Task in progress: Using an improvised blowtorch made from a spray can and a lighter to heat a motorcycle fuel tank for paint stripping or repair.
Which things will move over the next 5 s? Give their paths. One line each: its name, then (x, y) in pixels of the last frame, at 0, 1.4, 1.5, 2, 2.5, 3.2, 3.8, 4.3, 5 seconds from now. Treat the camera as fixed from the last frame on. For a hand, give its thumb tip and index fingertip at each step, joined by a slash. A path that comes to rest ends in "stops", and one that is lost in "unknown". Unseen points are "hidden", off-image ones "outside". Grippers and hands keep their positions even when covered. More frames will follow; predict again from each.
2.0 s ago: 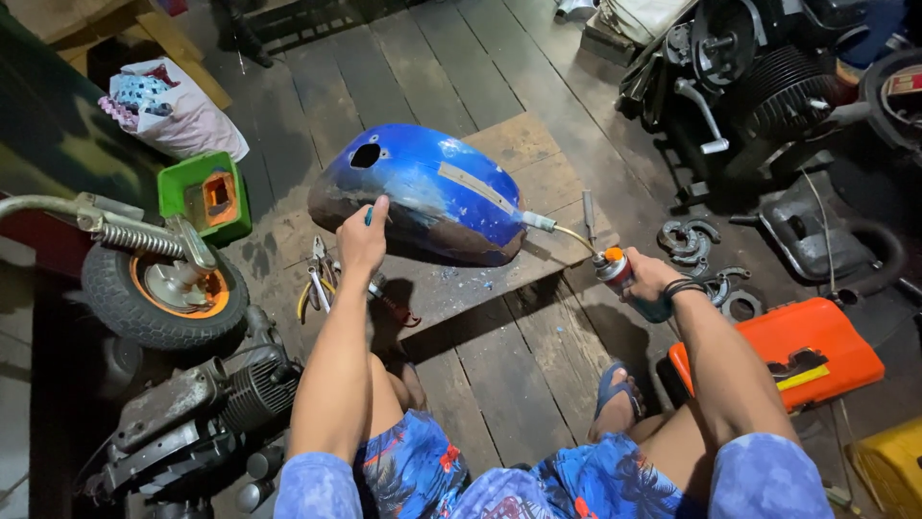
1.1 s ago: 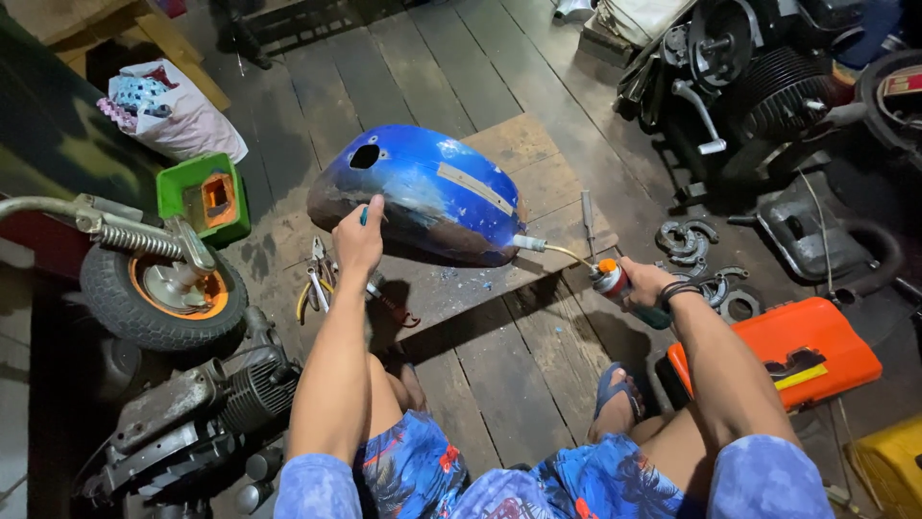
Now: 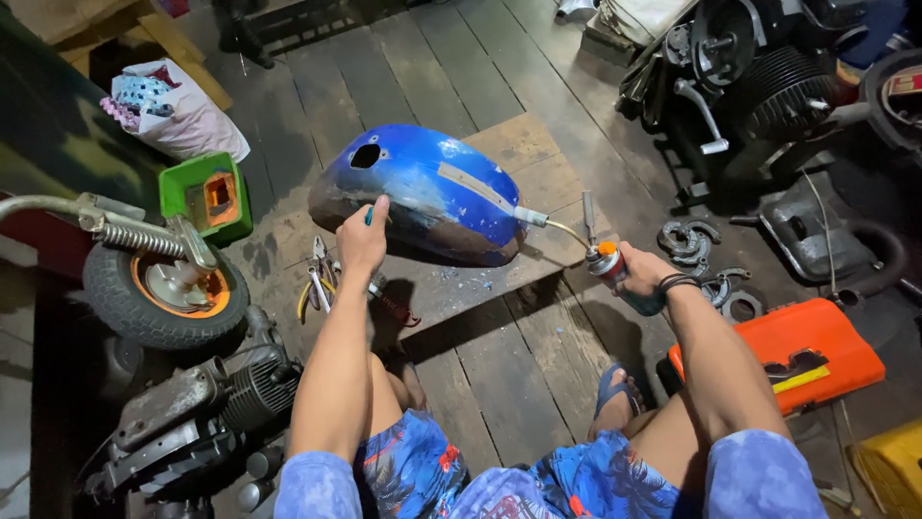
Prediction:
gas canister blowtorch with orange knob: (611, 267) (623, 280) (624, 279) (627, 278) (628, 278) (624, 275) stops
right hand: (610, 294)/(615, 257) (627, 309)/(626, 267) (627, 309)/(628, 266) (630, 306)/(632, 265) (634, 303)/(636, 268) (629, 304)/(629, 263) (626, 300)/(627, 260) stops

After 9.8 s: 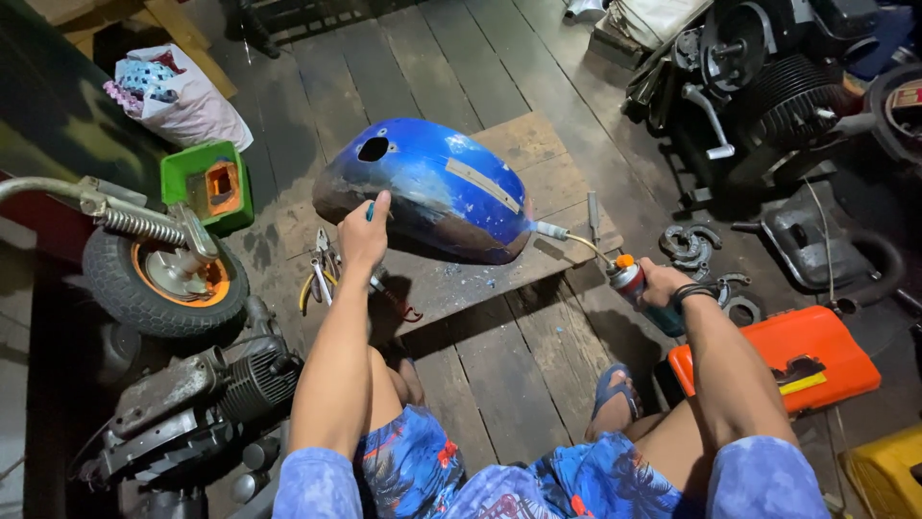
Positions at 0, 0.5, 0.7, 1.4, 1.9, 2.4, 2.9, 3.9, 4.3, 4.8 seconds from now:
gas canister blowtorch with orange knob: (630, 280) (627, 278) (625, 278) (616, 272) (615, 274) (614, 277) (614, 279) (611, 279) (613, 287) (605, 290)
small teal-handled tool: (370, 211) (371, 212) (371, 212) (366, 212) (367, 212) (366, 212) (368, 212) (369, 213) (383, 212) (399, 212)
left hand: (384, 191)/(381, 230) (385, 194)/(382, 230) (384, 193)/(385, 229) (379, 194)/(381, 227) (381, 191)/(379, 230) (381, 193)/(378, 230) (381, 193)/(383, 228) (381, 194)/(384, 228) (398, 195)/(395, 229) (413, 196)/(410, 229)
right hand: (633, 308)/(637, 268) (629, 306)/(633, 265) (627, 304)/(630, 264) (617, 301)/(622, 262) (619, 300)/(621, 263) (618, 306)/(622, 268) (619, 306)/(623, 272) (616, 306)/(617, 270) (614, 317)/(621, 280) (602, 315)/(610, 284)

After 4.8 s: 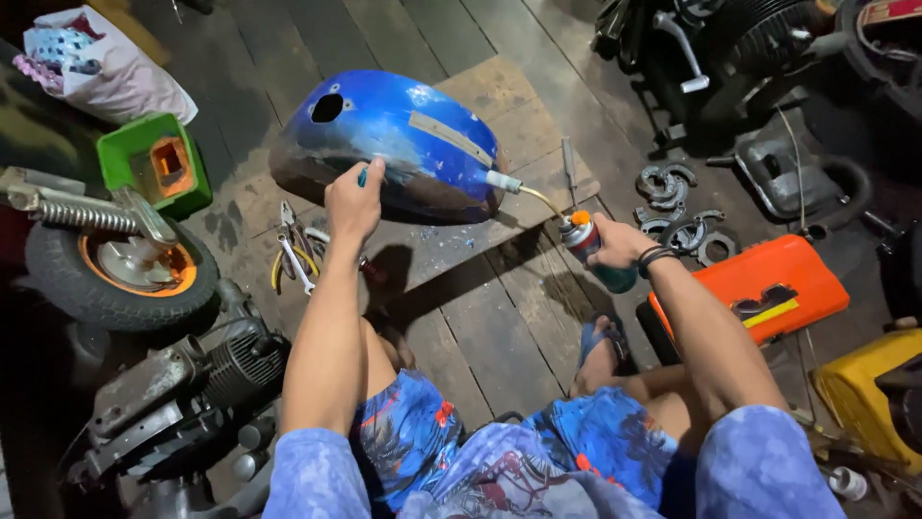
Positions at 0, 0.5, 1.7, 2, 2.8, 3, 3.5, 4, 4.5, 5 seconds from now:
gas canister blowtorch with orange knob: (585, 239) (551, 230) (604, 235) (605, 241) (607, 239) (608, 236) (610, 238) (610, 239) (600, 229) (588, 223)
small teal-handled tool: (363, 176) (347, 178) (408, 172) (413, 171) (409, 170) (429, 181) (463, 206) (467, 220) (439, 204) (401, 192)
left hand: (376, 157)/(378, 194) (363, 155)/(362, 193) (419, 163)/(424, 181) (425, 163)/(428, 181) (421, 162)/(424, 181) (442, 175)/(439, 190) (475, 203)/(466, 213) (478, 218)/(468, 222) (452, 202)/(442, 207) (417, 187)/(407, 199)
right hand: (583, 265)/(590, 232) (549, 257)/(552, 216) (604, 265)/(609, 221) (606, 269)/(611, 226) (608, 269)/(612, 226) (612, 262)/(615, 222) (612, 261)/(615, 221) (613, 263)/(614, 224) (602, 255)/(606, 216) (590, 247)/(591, 207)

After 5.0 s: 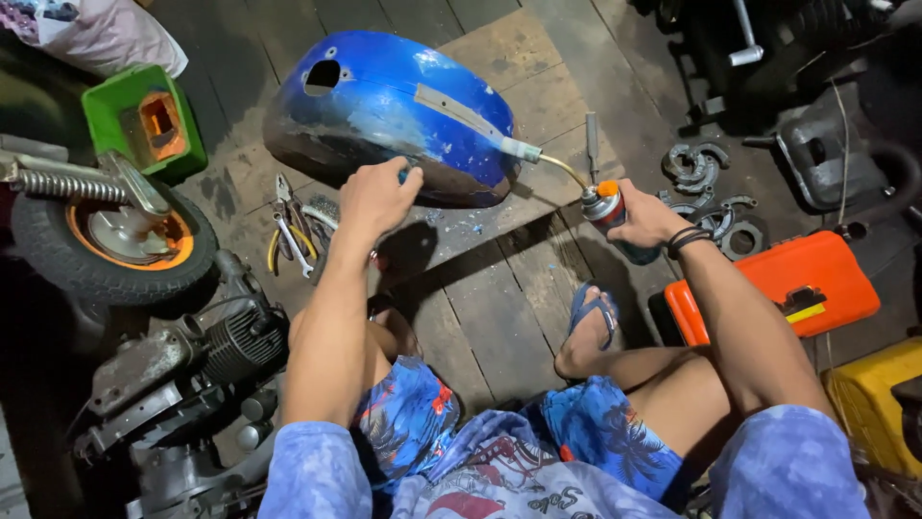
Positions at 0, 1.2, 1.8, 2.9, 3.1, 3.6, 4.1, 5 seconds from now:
gas canister blowtorch with orange knob: (606, 211) (622, 225) (607, 206) (635, 231) (633, 232) (633, 231) (634, 231) (620, 220)
small teal-handled tool: (403, 176) (460, 180) (414, 178) (465, 176) (460, 176) (457, 177) (457, 177) (430, 178)
left hand: (421, 172)/(410, 182) (473, 177)/(461, 183) (429, 174)/(419, 182) (478, 176)/(466, 180) (473, 175)/(461, 182) (470, 175)/(458, 181) (469, 175)/(457, 180) (443, 177)/(433, 180)
right hand: (606, 238)/(612, 193) (623, 251)/(627, 206) (608, 237)/(613, 189) (637, 259)/(641, 211) (635, 260)/(639, 213) (635, 260)/(640, 212) (636, 259)/(641, 213) (622, 249)/(625, 201)

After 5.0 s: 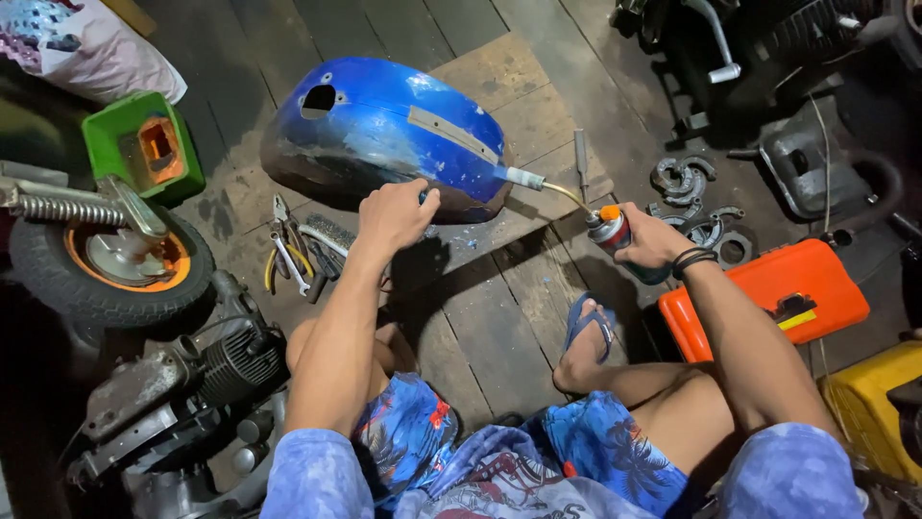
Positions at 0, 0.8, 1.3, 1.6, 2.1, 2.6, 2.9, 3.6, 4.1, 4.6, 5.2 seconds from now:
gas canister blowtorch with orange knob: (611, 232) (592, 218) (608, 228) (618, 232) (632, 235) (634, 237) (632, 237) (605, 223) (598, 223) (618, 234) (628, 238)
small teal-handled tool: (424, 195) (372, 207) (384, 201) (401, 195) (431, 190) (431, 189) (427, 191) (385, 198) (373, 199) (417, 185) (447, 178)
left hand: (437, 193)/(427, 196) (387, 204)/(378, 220) (398, 199)/(389, 214) (416, 192)/(407, 206) (446, 185)/(436, 195) (445, 187)/(434, 197) (441, 188)/(431, 195) (400, 195)/(390, 211) (388, 196)/(379, 213) (435, 183)/(422, 195) (462, 176)/(449, 188)
right hand: (614, 260)/(615, 213) (593, 246)/(595, 199) (610, 258)/(610, 206) (620, 260)/(621, 212) (632, 265)/(636, 217) (635, 267)/(639, 219) (634, 268)/(637, 219) (608, 253)/(607, 203) (601, 251)/(601, 204) (622, 263)/(621, 214) (632, 264)/(632, 218)

